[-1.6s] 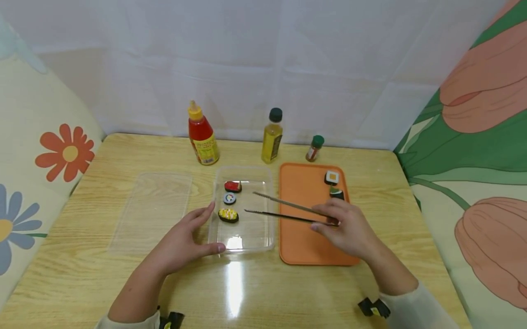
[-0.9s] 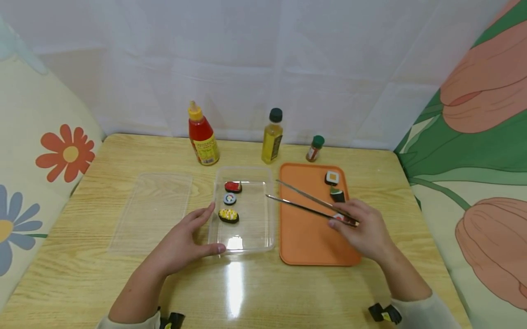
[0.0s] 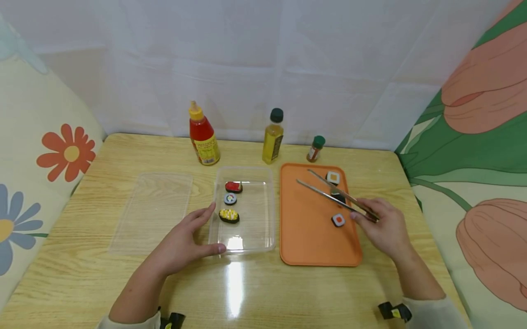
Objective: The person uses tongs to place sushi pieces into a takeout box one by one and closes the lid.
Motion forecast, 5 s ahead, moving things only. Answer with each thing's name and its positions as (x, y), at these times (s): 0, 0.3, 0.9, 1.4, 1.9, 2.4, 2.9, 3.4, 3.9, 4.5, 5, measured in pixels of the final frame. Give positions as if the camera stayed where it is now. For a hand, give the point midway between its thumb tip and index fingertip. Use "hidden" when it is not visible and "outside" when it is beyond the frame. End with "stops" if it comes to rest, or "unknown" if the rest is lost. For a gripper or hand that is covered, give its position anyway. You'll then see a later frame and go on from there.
metal tongs: (340, 197) (349, 196) (360, 196) (363, 196) (363, 196) (359, 195) (352, 195) (343, 194) (329, 193) (306, 194) (296, 193)
square sushi roll with yellow-orange center: (333, 178) (333, 178) (333, 178) (333, 178) (333, 178) (327, 177) (316, 177) (303, 176) (286, 177) (264, 180) (258, 183)
right hand: (335, 207) (343, 205) (352, 204) (357, 204) (356, 203) (352, 203) (346, 203) (338, 203) (324, 203) (303, 201) (291, 200)

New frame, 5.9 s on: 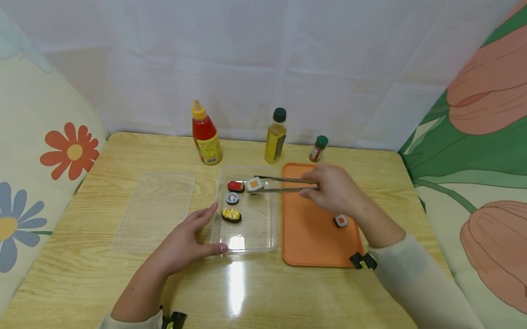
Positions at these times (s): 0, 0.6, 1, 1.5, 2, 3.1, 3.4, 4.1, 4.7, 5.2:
metal tongs: (287, 185) (283, 178) (282, 179) (283, 180) (286, 183) (308, 193) (316, 195) (332, 197) (345, 201) (356, 205)
right hand: (282, 186) (274, 180) (273, 180) (277, 180) (283, 183) (307, 197) (315, 200) (332, 205) (343, 211) (353, 215)

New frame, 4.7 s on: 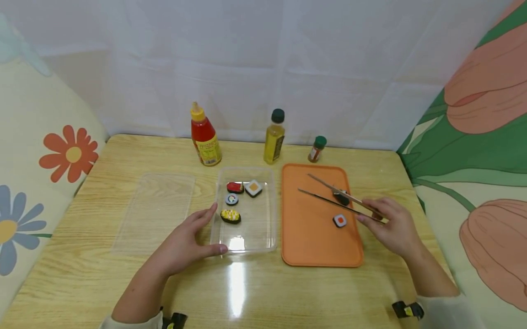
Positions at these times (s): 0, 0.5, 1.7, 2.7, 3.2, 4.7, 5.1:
metal tongs: (344, 201) (356, 204) (376, 219) (365, 214) (355, 210) (311, 205) (295, 204)
dark cone-shaped sushi with green top: (341, 197) (341, 197) (343, 196) (330, 192) (318, 188) (269, 187) (255, 192)
right hand: (343, 211) (352, 215) (369, 230) (360, 226) (351, 221) (311, 214) (296, 214)

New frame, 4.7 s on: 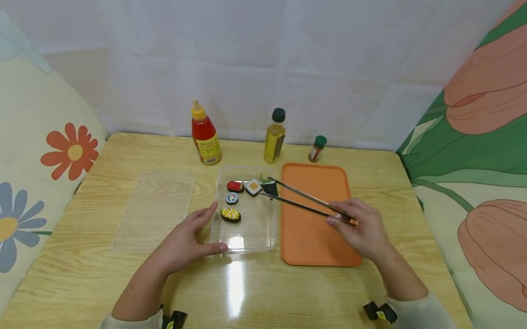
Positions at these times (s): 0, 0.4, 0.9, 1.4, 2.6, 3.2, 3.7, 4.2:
metal tongs: (311, 204) (295, 204) (286, 205) (283, 202) (279, 201) (283, 202) (290, 204) (297, 207)
dark cone-shaped sushi with green top: (269, 186) (255, 191) (248, 196) (247, 197) (246, 201) stops
right hand: (310, 213) (296, 213) (285, 210) (279, 207) (277, 204) (284, 206) (289, 210) (295, 214)

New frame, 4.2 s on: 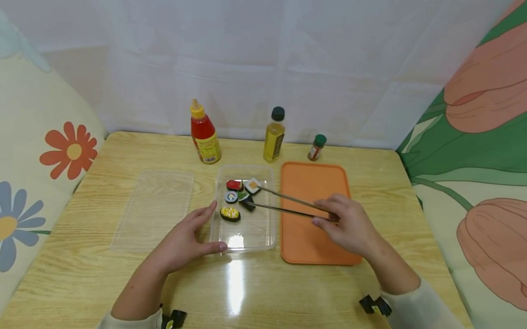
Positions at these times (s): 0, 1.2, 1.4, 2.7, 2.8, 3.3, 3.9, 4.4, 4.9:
metal tongs: (296, 207) (320, 215) (327, 214) (354, 231) (357, 233) (369, 241) (375, 249) (374, 248) (368, 243)
right hand: (295, 213) (319, 225) (323, 225) (350, 243) (351, 245) (361, 254) (367, 261) (366, 261) (362, 256)

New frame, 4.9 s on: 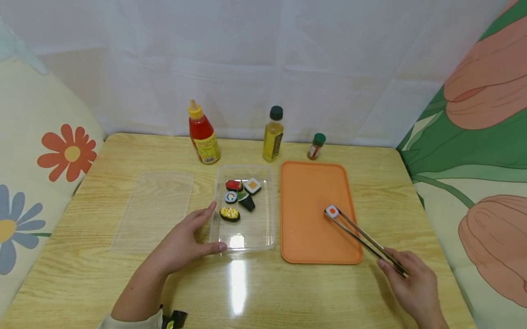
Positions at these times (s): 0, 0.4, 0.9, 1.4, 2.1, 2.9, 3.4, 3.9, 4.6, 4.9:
metal tongs: (369, 242) (358, 236) (345, 229) (334, 223) (314, 218) (297, 218) (291, 210) (283, 204) (278, 203) (282, 202)
square sushi roll with red center: (332, 212) (321, 208) (306, 203) (294, 199) (270, 201) (253, 216) stops
right hand: (362, 255) (352, 248) (341, 240) (332, 234) (313, 228) (299, 220) (289, 208) (280, 201) (272, 199) (277, 199)

